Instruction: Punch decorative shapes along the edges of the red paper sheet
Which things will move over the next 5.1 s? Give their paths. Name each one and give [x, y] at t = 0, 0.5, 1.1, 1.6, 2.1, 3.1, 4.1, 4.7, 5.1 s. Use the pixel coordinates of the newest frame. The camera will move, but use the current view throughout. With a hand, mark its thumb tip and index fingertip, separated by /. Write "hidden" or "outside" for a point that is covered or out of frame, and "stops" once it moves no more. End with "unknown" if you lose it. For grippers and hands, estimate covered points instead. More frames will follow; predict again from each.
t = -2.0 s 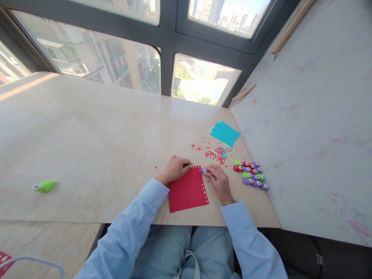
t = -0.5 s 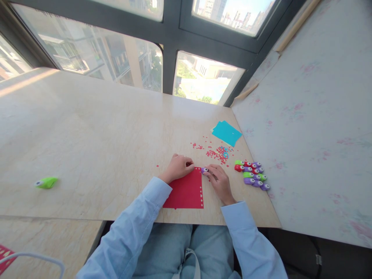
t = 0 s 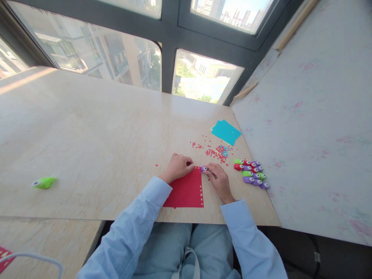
right hand: [205, 171]/[204, 167] [205, 172]/[203, 167] [205, 173]/[202, 169] [205, 172]/[202, 168] [204, 176]/[203, 171] [209, 169]/[209, 169] [202, 168]/[210, 173] stops

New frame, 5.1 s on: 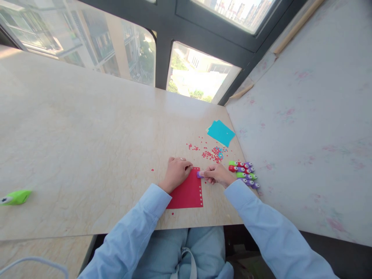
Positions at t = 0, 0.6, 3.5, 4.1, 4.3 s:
red paper sheet: [185, 189] [184, 190] [186, 198] [185, 189] [185, 190]
purple craft punch: [200, 174] [199, 175] [30, 192] stops
right hand: [198, 175]/[207, 177] [200, 174]/[204, 171] [177, 183]/[177, 174] [230, 176]/[233, 166] [228, 175]/[230, 166]

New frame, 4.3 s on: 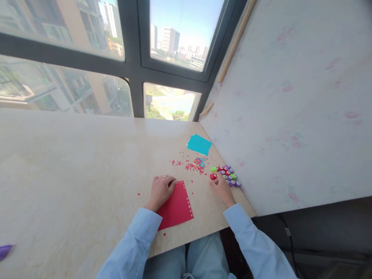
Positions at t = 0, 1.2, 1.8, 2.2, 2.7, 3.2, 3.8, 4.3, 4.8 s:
red craft punch: [213, 177] [192, 187] [190, 187] [191, 188] [191, 188] [191, 188] [190, 187] [190, 188] [188, 191]
right hand: [212, 181]/[214, 172] [196, 189]/[190, 184] [191, 190]/[189, 182] [192, 190]/[189, 184] [192, 191]/[190, 184] [192, 191]/[190, 184] [192, 191]/[190, 184] [192, 191]/[189, 184] [190, 194]/[187, 187]

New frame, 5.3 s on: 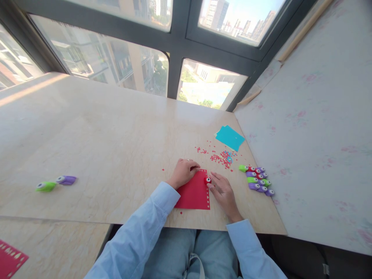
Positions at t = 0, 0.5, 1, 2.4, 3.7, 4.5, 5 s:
red craft punch: [208, 181] [207, 181] [206, 180] [206, 180] [221, 174] [208, 174] [132, 187]
right hand: [210, 184]/[209, 175] [208, 179]/[209, 178] [206, 179]/[211, 180] [205, 179]/[214, 181] [222, 174]/[220, 172] [207, 176]/[208, 172] [130, 191]/[127, 191]

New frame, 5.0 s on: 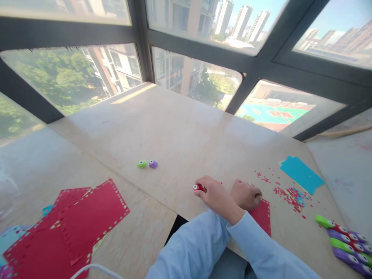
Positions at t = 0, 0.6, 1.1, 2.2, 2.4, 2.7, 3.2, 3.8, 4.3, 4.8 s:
red paper sheet: [259, 217] [257, 222] hidden [206, 174] [204, 173] [208, 172] [200, 172] [199, 171] [208, 174] [226, 189]
red craft punch: [199, 188] [157, 178] [153, 172] stops
right hand: [198, 191]/[195, 189] [160, 183]/[153, 172] [256, 206]/[250, 203] [248, 233]/[236, 220] [277, 208]/[270, 201] [242, 217]/[233, 209] [228, 189]/[223, 181] [302, 212]/[299, 207] [310, 220]/[302, 211] [339, 253]/[333, 239]

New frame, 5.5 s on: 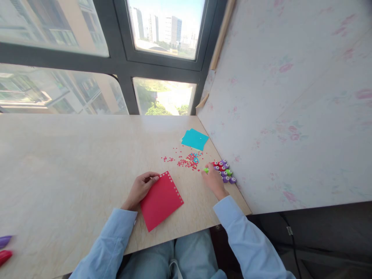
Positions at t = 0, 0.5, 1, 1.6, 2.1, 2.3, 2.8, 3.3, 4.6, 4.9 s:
green craft punch: [206, 170] [210, 177] [205, 177] [183, 192] [182, 189] [181, 189] [181, 189] [181, 192] [178, 194] [178, 196]
left hand: [159, 177]/[159, 178] [158, 180]/[163, 180] [155, 186]/[165, 185] [163, 181]/[166, 179] stops
right hand: [204, 171]/[205, 167] [207, 179]/[213, 175] [204, 179]/[207, 173] [185, 193]/[180, 187] [184, 192]/[180, 185] [184, 191]/[180, 185] [183, 192]/[180, 185] [183, 193]/[179, 187] [182, 195]/[175, 190] [181, 197]/[175, 192]

